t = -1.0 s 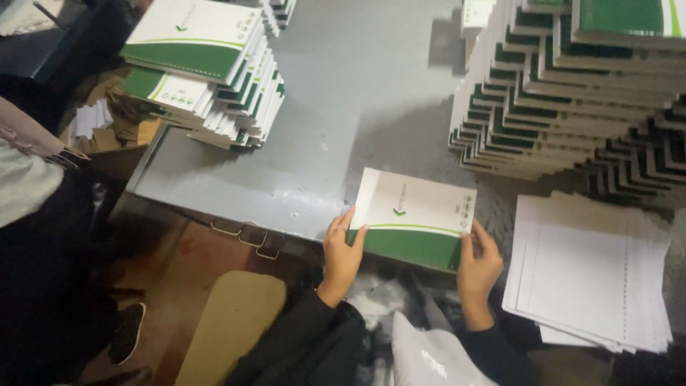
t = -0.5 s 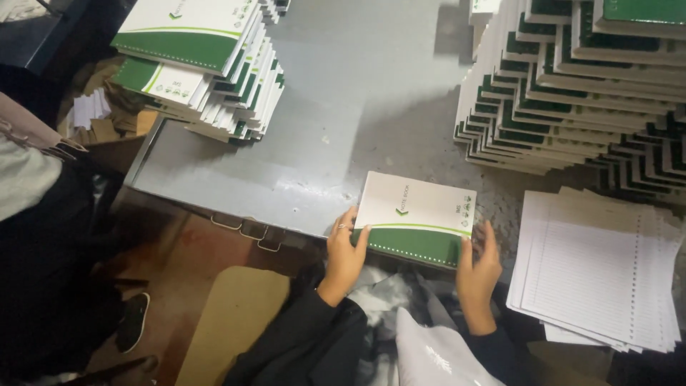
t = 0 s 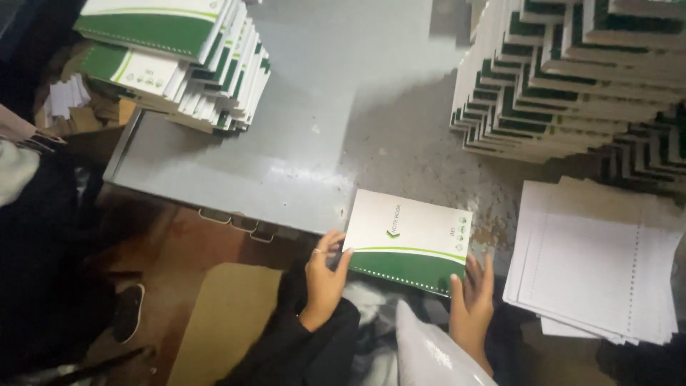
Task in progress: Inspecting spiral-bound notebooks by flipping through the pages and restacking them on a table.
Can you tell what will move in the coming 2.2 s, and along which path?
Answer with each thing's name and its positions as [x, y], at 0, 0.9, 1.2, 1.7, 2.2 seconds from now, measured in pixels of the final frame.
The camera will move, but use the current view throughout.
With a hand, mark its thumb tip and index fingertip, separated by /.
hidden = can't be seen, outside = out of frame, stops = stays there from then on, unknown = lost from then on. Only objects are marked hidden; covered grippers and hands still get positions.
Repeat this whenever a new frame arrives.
green and white notebook: [407, 242] [422, 225] [422, 223] [403, 242] [518, 155]
left hand: [349, 251]/[338, 231] [363, 225]/[358, 204] [362, 224]/[352, 207] [348, 241]/[350, 225] [407, 169]/[419, 135]
right hand: [456, 279]/[488, 257] [465, 253]/[485, 231] [460, 250]/[484, 231] [450, 280]/[462, 249] [667, 210]/[663, 156]

